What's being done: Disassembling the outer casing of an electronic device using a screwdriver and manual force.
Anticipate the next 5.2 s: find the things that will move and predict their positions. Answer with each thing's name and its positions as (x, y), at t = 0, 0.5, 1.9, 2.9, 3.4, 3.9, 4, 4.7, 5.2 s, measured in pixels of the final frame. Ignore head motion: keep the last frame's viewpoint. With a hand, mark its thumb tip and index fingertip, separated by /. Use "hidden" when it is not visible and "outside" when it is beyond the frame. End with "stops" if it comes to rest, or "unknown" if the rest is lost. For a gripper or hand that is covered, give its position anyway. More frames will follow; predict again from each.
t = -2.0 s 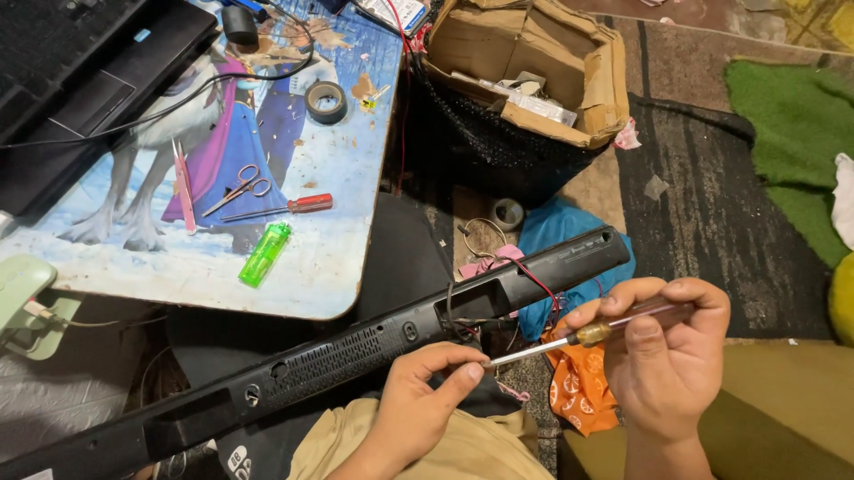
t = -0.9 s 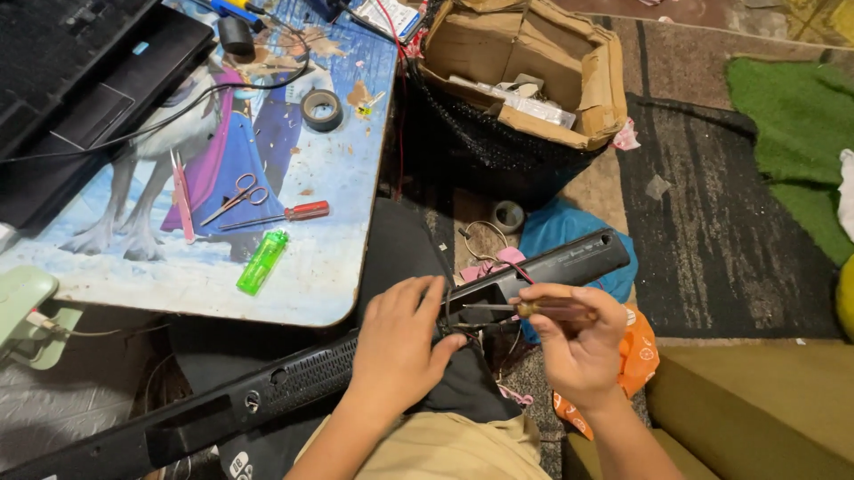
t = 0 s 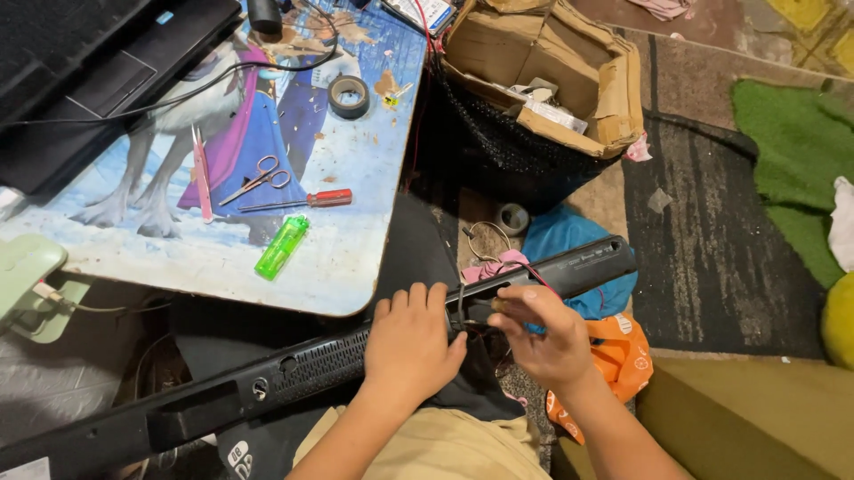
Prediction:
brown-handled screwdriver: (507, 305) (492, 293) hidden (479, 290) (478, 296) (478, 289) (478, 288) hidden hidden
right hand: (498, 320)/(527, 296) (500, 312)/(485, 288) (487, 311)/(468, 281) (489, 310)/(467, 267) (489, 311)/(462, 288) (487, 320)/(470, 266) (497, 315)/(471, 266) (504, 304)/(462, 288) (483, 310)/(470, 278)

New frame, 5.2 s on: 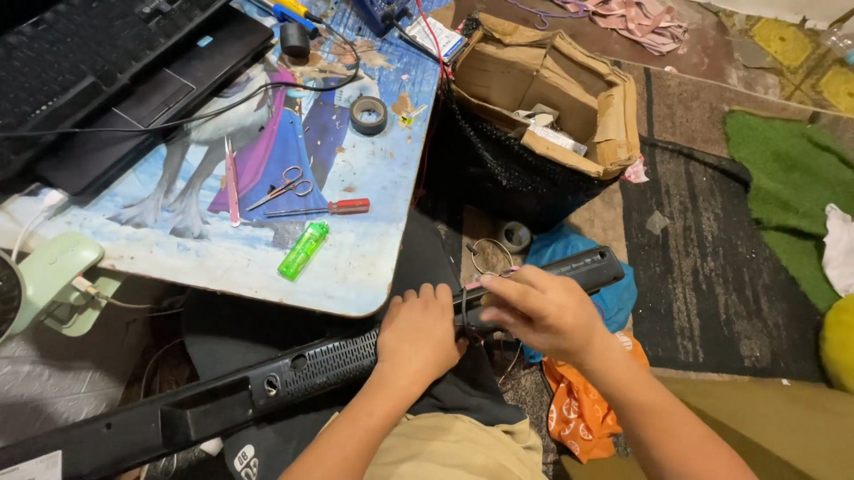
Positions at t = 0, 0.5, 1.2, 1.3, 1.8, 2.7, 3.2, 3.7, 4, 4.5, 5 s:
long black soundbar: (330, 361) (331, 361) (331, 366) (333, 366) (356, 361) (370, 325) (366, 324) (374, 338) stops
brown-handled screwdriver: hidden hidden hidden hidden (508, 280) hidden hidden (348, 47) (354, 49) (366, 51) (372, 55)
left hand: (463, 342)/(440, 308) (465, 341)/(440, 311) (460, 344)/(439, 315) (458, 344)/(440, 315) (413, 382)/(369, 329) (347, 325)/(367, 323) (359, 318)/(365, 330) (366, 333)/(371, 329) (367, 333)/(371, 329) (365, 323)/(367, 335) (369, 326)/(370, 336)
right hand: (490, 317)/(479, 286) (492, 319)/(480, 303) (512, 320)/(495, 293) (506, 320)/(492, 293) (498, 267)/(498, 215) (375, 46)/(362, 35) (366, 43)/(364, 43) (363, 48)/(360, 42) (369, 54)/(373, 53) (385, 54)/(380, 53) (395, 58)/(382, 53)

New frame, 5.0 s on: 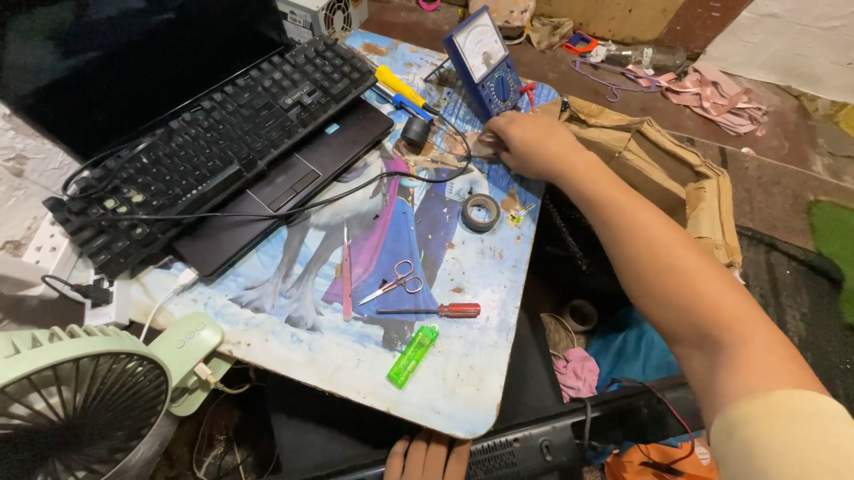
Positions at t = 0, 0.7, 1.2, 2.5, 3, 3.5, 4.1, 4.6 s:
long black soundbar: (486, 456) (486, 451) (486, 450) (470, 445) (467, 453) outside stops
brown-handled screwdriver: (486, 144) (490, 190) (493, 228) (488, 246) (502, 272) outside (547, 447) (528, 463)
left hand: (467, 434)/(465, 443) (469, 434)/(466, 440) (468, 437)/(466, 442) outside/(357, 421) outside/(358, 452) outside outside outside
right hand: (509, 150)/(494, 143) (495, 191)/(474, 170) (493, 230)/(486, 222) (477, 252)/(472, 246) (499, 281)/(487, 283) outside (582, 426)/(609, 364) (551, 452)/(576, 390)

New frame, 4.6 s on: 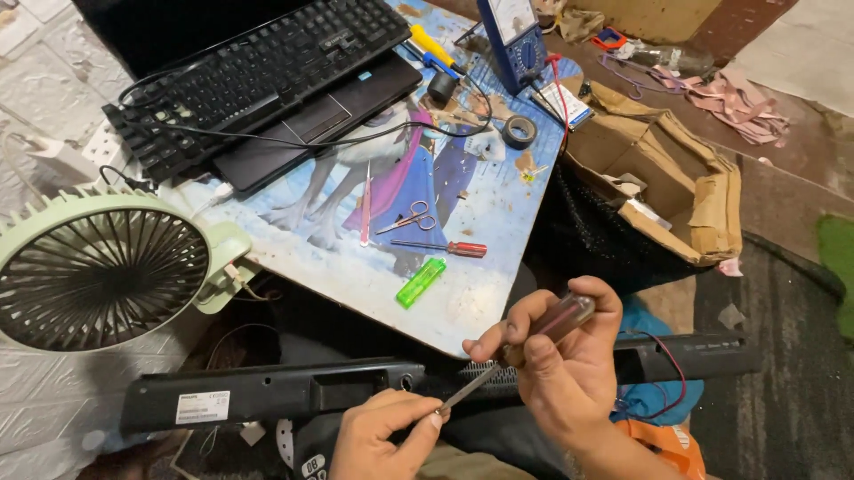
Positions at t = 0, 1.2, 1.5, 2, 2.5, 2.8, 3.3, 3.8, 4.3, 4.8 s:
long black soundbar: (460, 380) (460, 380) (460, 380) (452, 389) (453, 392) (472, 391) (467, 392) (488, 395) (493, 400) (504, 402)
brown-handled screwdriver: (518, 349) (423, 457) (389, 453) (386, 447) (374, 419) (373, 397) hidden hidden hidden hidden
left hand: (435, 414)/(447, 410) (379, 426)/(390, 418) (355, 403)/(361, 401) (348, 396)/(363, 387) (353, 389)/(359, 396) (354, 392)/(357, 387) (353, 388)/(331, 352) (368, 396)/(348, 344) (361, 377)/(364, 339) (377, 382)/(373, 358)
right hand: (539, 339)/(567, 292) outside/(438, 475) outside/(392, 472) outside/(371, 445) (397, 440)/(387, 433) (409, 398)/(400, 390) (370, 410)/(354, 370) (364, 393)/(334, 377) (354, 395)/(318, 381) (357, 403)/(320, 372)

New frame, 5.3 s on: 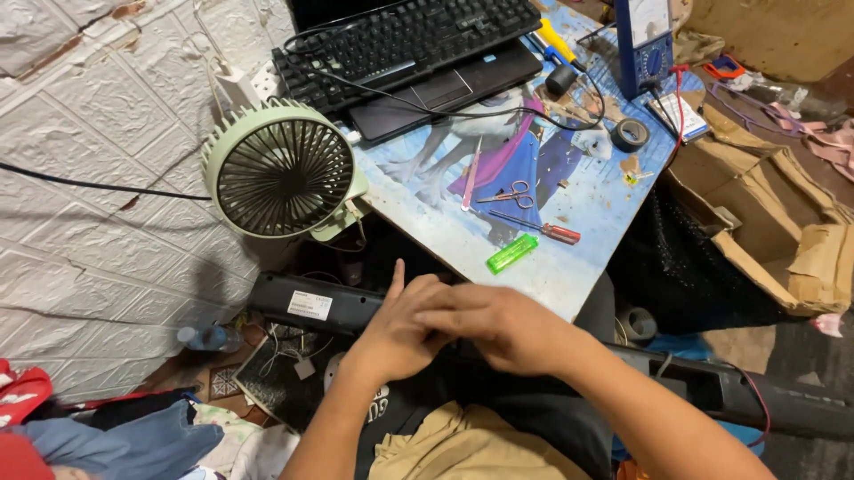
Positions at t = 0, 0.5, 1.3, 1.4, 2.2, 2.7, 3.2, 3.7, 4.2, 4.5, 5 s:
long black soundbar: (534, 367) (524, 363) (522, 363) (523, 364) (475, 348) (471, 350) (473, 352) (467, 354) stops
left hand: (448, 334)/(457, 306) (450, 327)/(449, 312) (441, 323)/(445, 310) (435, 325)/(440, 294) (406, 356)/(401, 303) (405, 351)/(394, 310) (409, 355)/(399, 301) (406, 329)/(415, 318) stops
right hand: (441, 329)/(412, 307) (446, 327)/(424, 297) (443, 324)/(415, 298) (441, 321)/(416, 298) (469, 324)/(448, 315) (496, 327)/(450, 325) (458, 337)/(434, 330) (455, 329)/(444, 306) (459, 332)/(455, 311) (457, 338)/(431, 323) (488, 324)/(448, 311)

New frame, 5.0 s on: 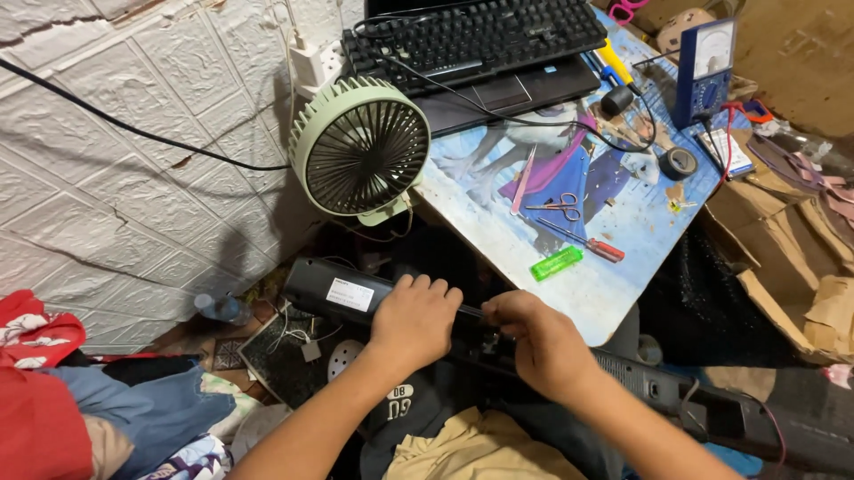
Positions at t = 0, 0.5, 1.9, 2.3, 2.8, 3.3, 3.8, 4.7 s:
long black soundbar: (507, 352) (518, 366) (530, 369) (584, 365) (518, 367) (543, 375) (512, 366) (622, 368)
left hand: (443, 320)/(447, 309) (452, 328)/(461, 317) (462, 326)/(471, 316) (462, 328)/(464, 324) (461, 328)/(463, 329) (470, 332)/(477, 329) (462, 329)/(478, 309) (452, 331)/(471, 314)
right hand: (531, 328)/(495, 310) (506, 337)/(479, 338) (504, 342)/(494, 348) (510, 327)/(475, 316) (498, 323)/(489, 334) (534, 340)/(500, 341) (522, 354)/(482, 343) (513, 346)/(480, 345)

